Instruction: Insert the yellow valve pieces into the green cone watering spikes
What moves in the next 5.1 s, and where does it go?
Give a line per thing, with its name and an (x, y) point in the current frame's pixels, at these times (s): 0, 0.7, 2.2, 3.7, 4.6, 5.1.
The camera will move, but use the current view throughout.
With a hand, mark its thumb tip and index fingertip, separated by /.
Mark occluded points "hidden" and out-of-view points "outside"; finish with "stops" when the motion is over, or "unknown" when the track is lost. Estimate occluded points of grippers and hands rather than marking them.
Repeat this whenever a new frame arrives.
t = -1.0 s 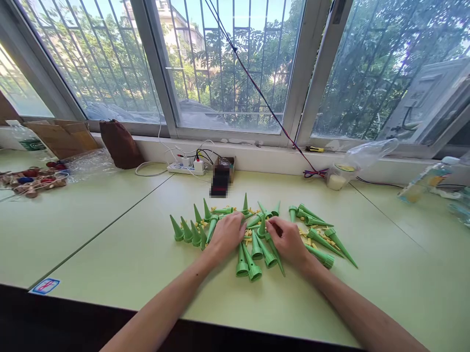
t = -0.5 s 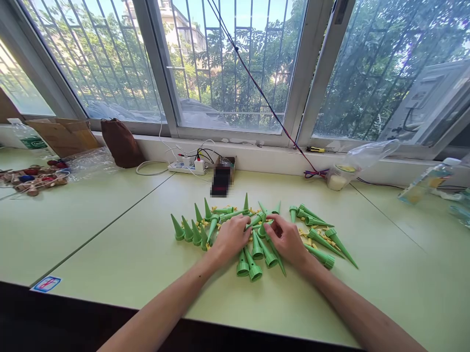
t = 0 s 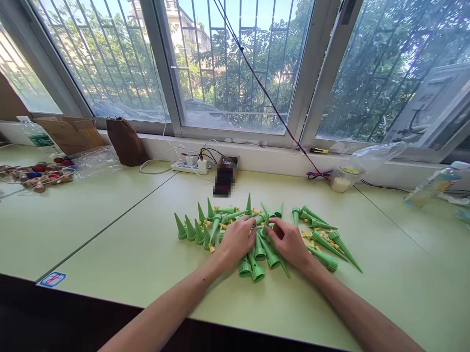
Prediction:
green cone watering spike: (264, 229) (263, 228) (263, 226) (263, 225) (265, 215) (267, 214)
small yellow valve piece: hidden hidden hidden (284, 208) (270, 221) (270, 223)
left hand: (255, 227)/(256, 229) (243, 201)/(238, 196) (239, 235)/(251, 232) (256, 217)/(254, 221) (266, 219)/(262, 225) (269, 221)/(266, 229)
right hand: (267, 228)/(266, 226) (264, 226)/(262, 224) (265, 223)/(263, 227) (286, 209)/(280, 215) (273, 222)/(270, 224) (275, 222)/(272, 227)

